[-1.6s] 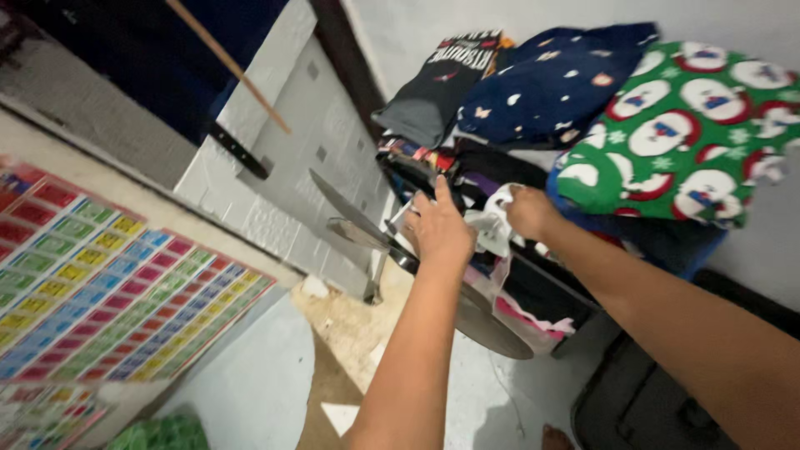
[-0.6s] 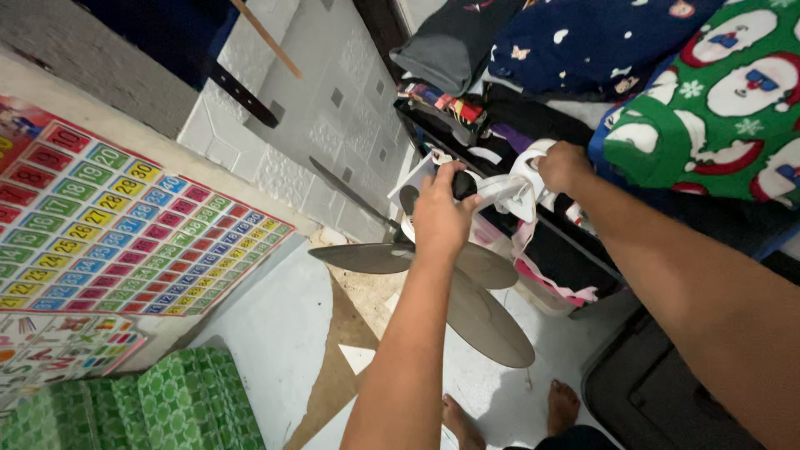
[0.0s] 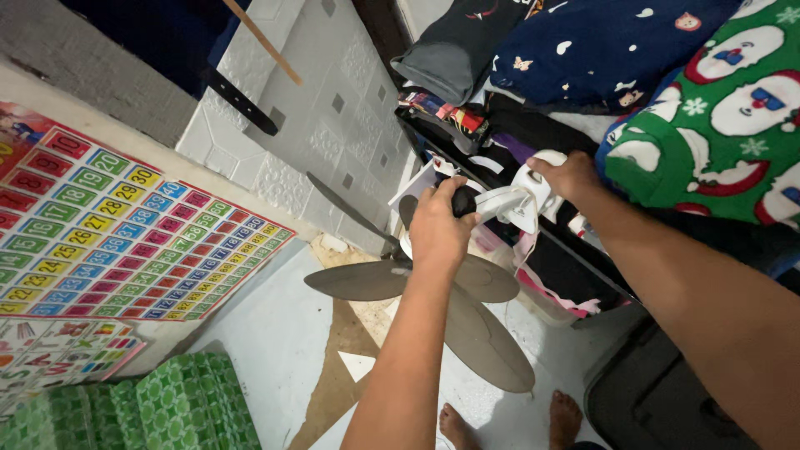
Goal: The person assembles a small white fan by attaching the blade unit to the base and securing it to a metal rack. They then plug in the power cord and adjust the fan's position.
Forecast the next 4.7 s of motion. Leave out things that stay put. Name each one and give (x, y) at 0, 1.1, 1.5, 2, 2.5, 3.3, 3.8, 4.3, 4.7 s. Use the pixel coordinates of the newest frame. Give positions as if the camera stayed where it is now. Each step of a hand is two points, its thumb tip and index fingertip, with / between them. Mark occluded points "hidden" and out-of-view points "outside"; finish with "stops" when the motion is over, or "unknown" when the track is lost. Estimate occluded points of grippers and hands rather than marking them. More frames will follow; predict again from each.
small white clip fan with grey blades: (410, 247) (413, 259) (407, 265) (404, 266) (407, 251) (414, 253) (416, 248) (414, 252) (425, 243)
left hand: (479, 220)/(462, 180) (467, 218)/(456, 176) (470, 233)/(443, 190) (466, 246)/(430, 201) (450, 225)/(445, 198) (484, 234)/(464, 167) (491, 207)/(478, 160) (497, 227)/(488, 177) (501, 226)/(501, 201)
right hand: (529, 163)/(565, 169) (530, 182)/(567, 160) (531, 181)/(565, 150) (522, 175)/(559, 165) (527, 177)/(556, 163) (529, 176)/(567, 163) (530, 205)/(542, 204) (526, 219)/(535, 218) (527, 205)/(528, 211)

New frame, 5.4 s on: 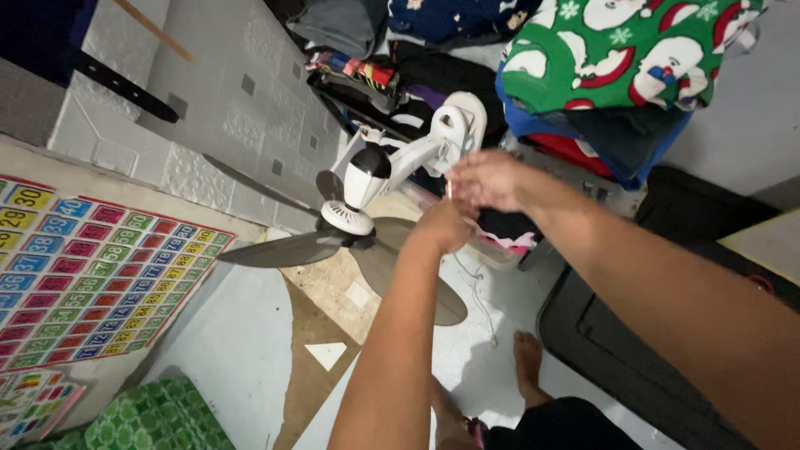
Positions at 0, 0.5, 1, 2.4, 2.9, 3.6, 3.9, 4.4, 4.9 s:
white fan power cord with inline switch: (460, 256) (492, 192) (434, 156) outside outside outside outside outside outside
left hand: (472, 232)/(474, 218) (445, 129)/(456, 114) (524, 231)/(528, 222) outside/(791, 277) (715, 294)/(673, 269) outside outside outside outside
right hand: (451, 174)/(452, 173) (501, 204)/(488, 244) (528, 92)/(506, 132) outside outside outside outside outside outside

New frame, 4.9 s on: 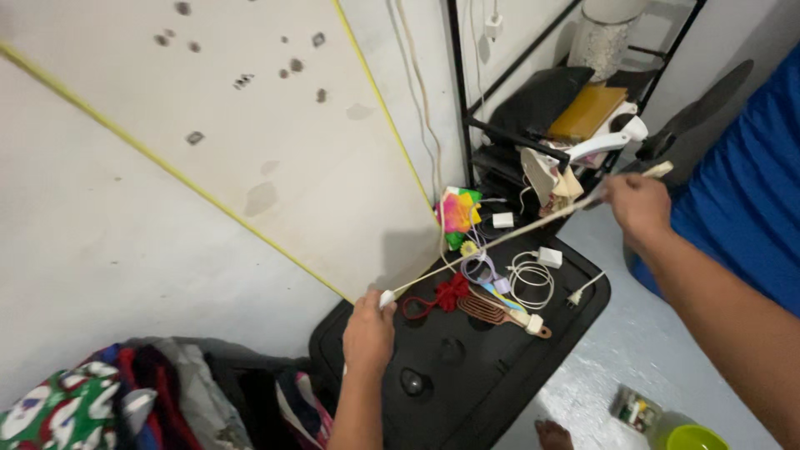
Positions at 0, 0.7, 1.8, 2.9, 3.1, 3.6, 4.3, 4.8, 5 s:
white fan power cord with inline switch: (386, 299) (490, 349) (464, 402) (463, 391) (467, 391) (411, 426) stops
cream extension cord socket: (531, 324) hidden (493, 315) (458, 295) (454, 298) (454, 329) (414, 337) hidden hidden
left hand: (392, 302)/(376, 287) (470, 283)/(464, 285) (444, 311)/(447, 308) (446, 304)/(445, 305) (444, 305)/(444, 308) (431, 325)/(415, 319) (387, 334)/(367, 326) outside outside
right hand: (609, 178)/(607, 181) (480, 296)/(475, 294) (482, 308)/(484, 309) (454, 279)/(451, 286) (450, 282)/(450, 290) (448, 323)/(459, 329) (392, 320)/(389, 310) outside outside

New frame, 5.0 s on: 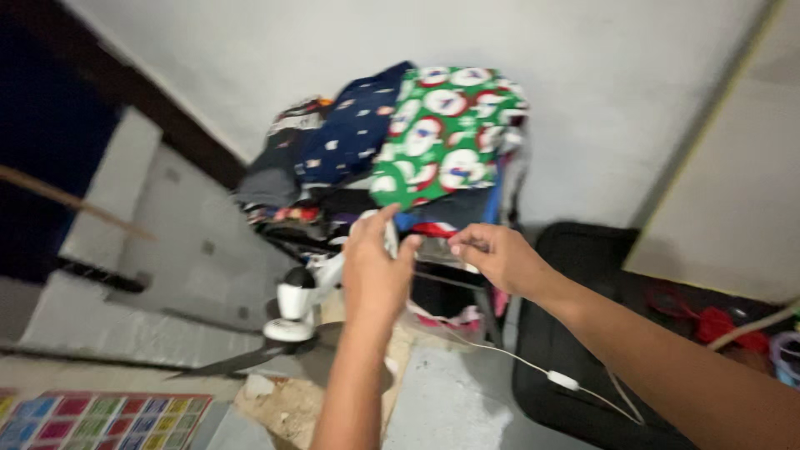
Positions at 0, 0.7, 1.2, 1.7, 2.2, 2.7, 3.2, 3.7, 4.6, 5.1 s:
small white clip fan with grey blades: (292, 319) (302, 326) (303, 323) (302, 339) (291, 340) (290, 343) (323, 303) (321, 337) stops
left hand: (414, 244)/(393, 210) (301, 282)/(282, 269) (305, 282)/(286, 260) (306, 301)/(277, 272) (307, 304)/(271, 278) (303, 307)/(269, 278) (293, 294)/(259, 275) (404, 284)/(367, 251) outside/(545, 418) outside/(543, 410)
right hand: (458, 251)/(455, 247) (367, 225)/(387, 211) (375, 238)/(398, 223) (374, 240)/(393, 206) (367, 231)/(380, 203) (370, 230)/(383, 204) (334, 254)/(332, 243) (444, 314)/(449, 313) (608, 396)/(608, 386) (597, 415)/(596, 401)

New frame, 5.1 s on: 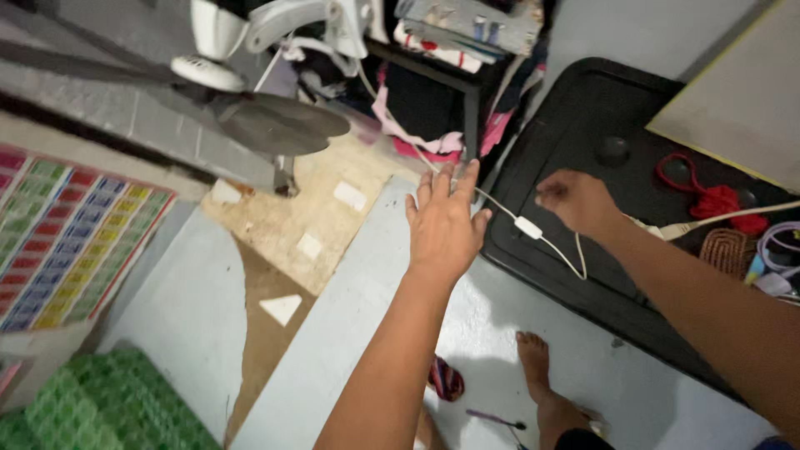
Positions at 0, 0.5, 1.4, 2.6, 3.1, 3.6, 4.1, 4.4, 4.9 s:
white fan power cord with inline switch: (528, 228) (535, 219) (553, 166) (558, 158) (560, 158) (559, 156) (555, 157) stops
left hand: (486, 218)/(472, 162) (455, 216)/(442, 169) (464, 190)/(443, 138) (490, 209)/(477, 155) (489, 212)/(477, 160) (490, 214)/(478, 162) (489, 217)/(480, 168) stops
right hand: (540, 203)/(544, 191) (532, 237)/(538, 204) (548, 182)/(551, 170) (553, 179)/(555, 164) (557, 178)/(561, 163) (557, 179)/(563, 160) stops

